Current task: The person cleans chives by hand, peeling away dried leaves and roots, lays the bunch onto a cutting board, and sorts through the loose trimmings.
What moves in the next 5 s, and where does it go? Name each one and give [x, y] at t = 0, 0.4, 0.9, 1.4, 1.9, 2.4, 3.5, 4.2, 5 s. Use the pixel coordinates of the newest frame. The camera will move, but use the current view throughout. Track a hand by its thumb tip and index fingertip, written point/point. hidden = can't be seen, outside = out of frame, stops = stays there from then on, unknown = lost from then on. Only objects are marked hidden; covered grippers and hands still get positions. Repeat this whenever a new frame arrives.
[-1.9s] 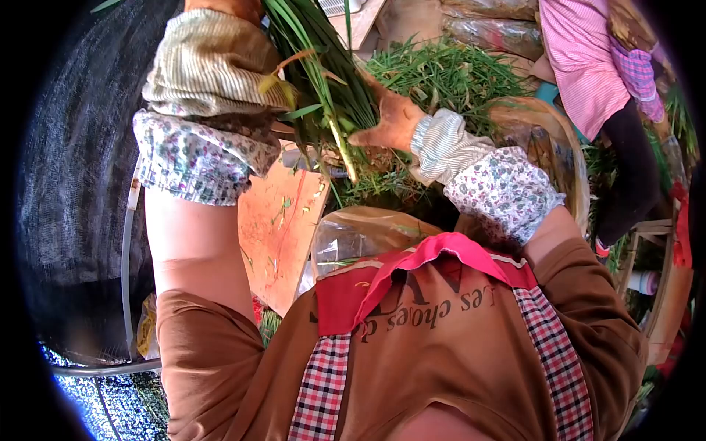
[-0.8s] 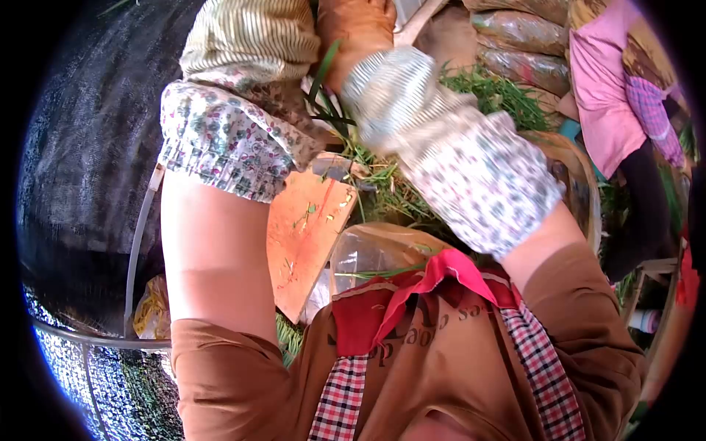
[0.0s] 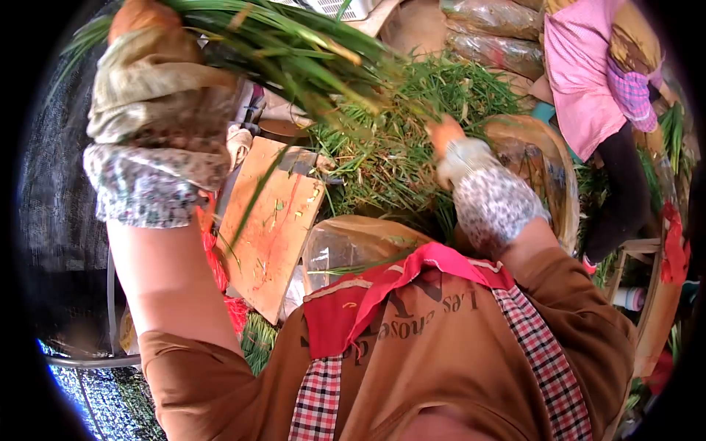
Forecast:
bunch of green chives: [265, 42] [240, 72] [318, 271] [330, 274] [304, 286] [250, 288] [317, 224] [331, 228] [291, 231]
left hand: outside [109, 59]/[142, 37] [247, 301]/[261, 292] [254, 305]/[267, 292] [230, 311]/[240, 307] [153, 230]/[178, 210] [316, 252]/[337, 224] [309, 256]/[336, 227] [273, 239]/[300, 211]
right hand: [419, 111]/[425, 106] [310, 205]/[303, 212] [356, 172]/[338, 177] [371, 229]/[375, 213] [391, 129]/[388, 128] [245, 305]/[236, 283] [322, 223]/[324, 194] [369, 217]/[362, 212] [331, 196]/[328, 204]

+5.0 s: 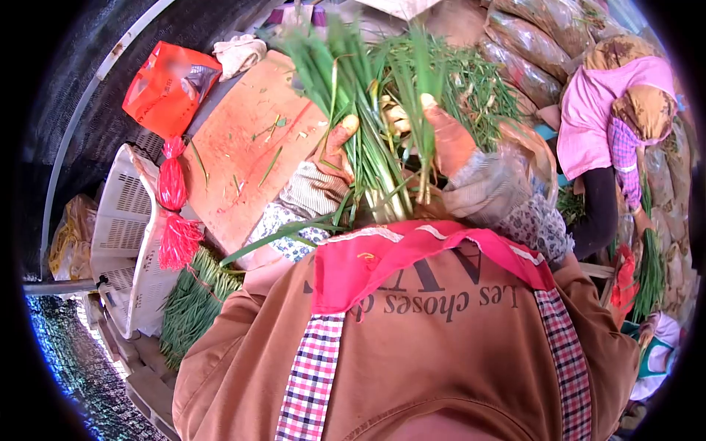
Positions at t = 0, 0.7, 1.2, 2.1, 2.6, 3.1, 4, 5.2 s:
bunch of green chives: [359, 121] [343, 58] [290, 76] [300, 71] [314, 68] [282, 79] [394, 58] [261, 70]
left hand: [351, 116]/[384, 104] [381, 63]/[389, 65] [302, 50]/[319, 53] [287, 49]/[315, 41] [295, 47]/[319, 44] [265, 56]/[283, 53] [327, 80]/[373, 72] [183, 33]/[185, 13]
right hand: [424, 101]/[402, 113] [398, 111]/[418, 109] [480, 64]/[468, 62] [427, 86]/[431, 69] [402, 91]/[403, 79] [496, 59]/[506, 43] [410, 169]/[401, 141] [464, 120]/[462, 118]

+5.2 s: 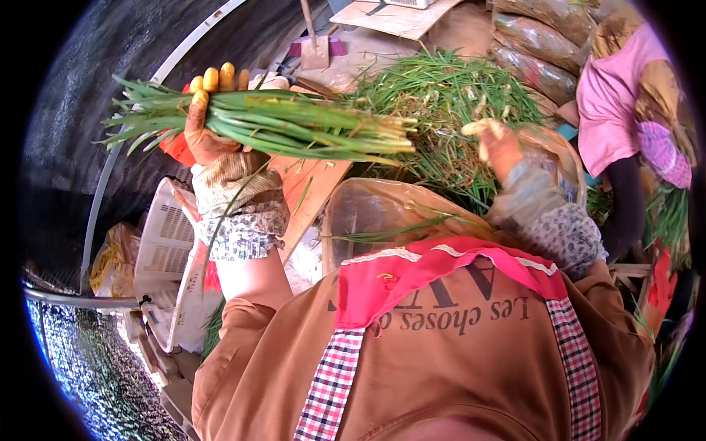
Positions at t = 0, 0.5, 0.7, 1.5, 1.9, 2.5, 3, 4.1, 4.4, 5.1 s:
bunch of green chives: [270, 121] [301, 106] [308, 109] [304, 118] [312, 126] [297, 143] [294, 144] [291, 129] [281, 130] [286, 133]
left hand: [199, 98]/[198, 80] [276, 71]/[281, 59] [282, 71]/[286, 63] [272, 90]/[273, 75] [283, 97]/[291, 84] [226, 131]/[230, 118] [234, 122]/[241, 104] [230, 112]/[234, 98] [232, 105]/[237, 92] [219, 119]/[223, 110]
right hand: [468, 137]/[467, 134] [405, 82]/[398, 89] [430, 84]/[426, 82] [381, 147]/[401, 114] [393, 147]/[387, 125] [471, 102]/[465, 98] [358, 153]/[350, 108] [512, 101]/[502, 107] [407, 117]/[397, 91] [487, 115]/[491, 97]

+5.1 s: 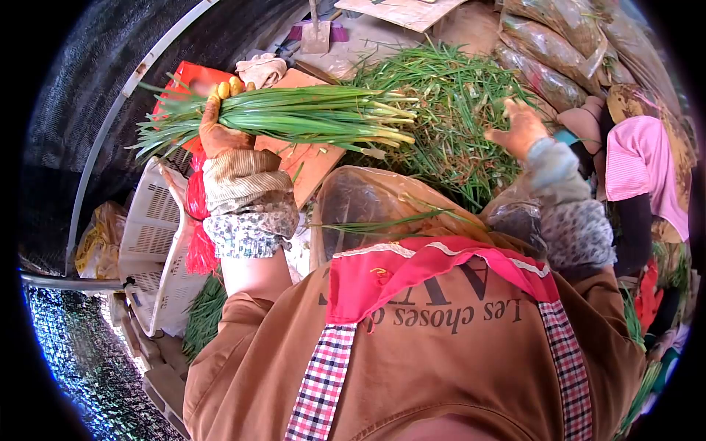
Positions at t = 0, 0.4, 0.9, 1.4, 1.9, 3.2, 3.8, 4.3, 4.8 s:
bunch of green chives: [281, 116] [298, 107] [298, 117] [298, 119] [303, 121] [312, 112] [315, 119] [294, 104] [308, 98]
left hand: [211, 98]/[216, 88] [242, 79]/[248, 66] [219, 105]/[230, 91] [216, 106]/[226, 92] [220, 99]/[230, 86] [225, 107]/[233, 94] [230, 101]/[240, 88] [213, 112]/[218, 97] [226, 110]/[232, 95]
right hand: [491, 115]/[497, 97] [383, 115]/[384, 109] [493, 124]/[490, 118] [434, 116]/[420, 117] [442, 147]/[430, 145] [431, 105]/[420, 102] [423, 130]/[409, 114] [443, 131]/[464, 115] [471, 100]/[458, 104]

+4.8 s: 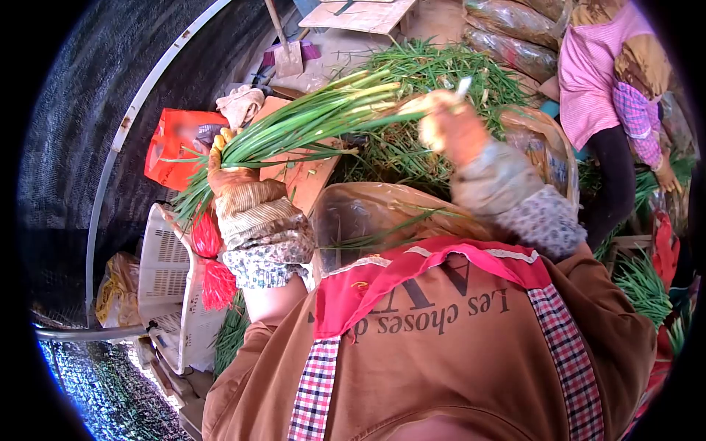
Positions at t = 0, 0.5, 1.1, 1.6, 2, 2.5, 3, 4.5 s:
bunch of green chives: [285, 127] [278, 129] [284, 128] [279, 125] [279, 131] [279, 126] [285, 126] [372, 89]
left hand: [211, 153]/[213, 138] [203, 160]/[206, 144] [218, 147]/[221, 132] [220, 137]/[222, 124] [225, 130]/[233, 119] [211, 129]/[221, 113] [221, 124]/[228, 117] [321, 41]/[336, 41]
right hand: [432, 98]/[422, 104] [381, 125]/[390, 98] [427, 130]/[411, 129] [371, 151]/[380, 124] [387, 133]/[377, 132] [394, 139]/[392, 116] [426, 151]/[420, 148] [429, 122]/[429, 118]

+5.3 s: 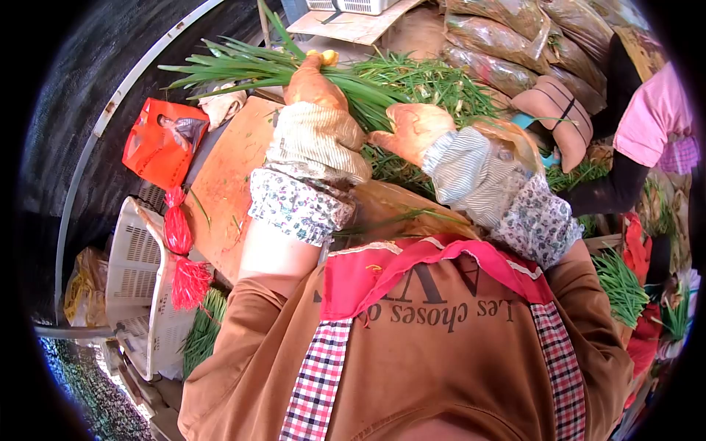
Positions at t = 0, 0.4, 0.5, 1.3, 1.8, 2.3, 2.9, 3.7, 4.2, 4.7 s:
bunch of green chives: [320, 82] [312, 99] [304, 98] [294, 97] [302, 96] [294, 92] [430, 68] [329, 90] [366, 141] [379, 117]
left hand: [307, 56]/[319, 62] [272, 70]/[285, 69] [258, 76]/[269, 72] [241, 79]/[251, 74] [264, 71]/[273, 67] [273, 60]/[277, 59] [364, 18]/outside [364, 129]/[379, 112] [370, 173]/[383, 156] [357, 150]/[391, 133]
right hand: [376, 135]/[397, 126] [435, 111]/[433, 109] [468, 112]/[463, 111] [399, 140]/[396, 124] [385, 106]/[384, 93] [437, 76]/[429, 61] [406, 54]/[390, 48] [385, 196]/[402, 148] [396, 204]/[374, 206] [389, 197]/[372, 184]

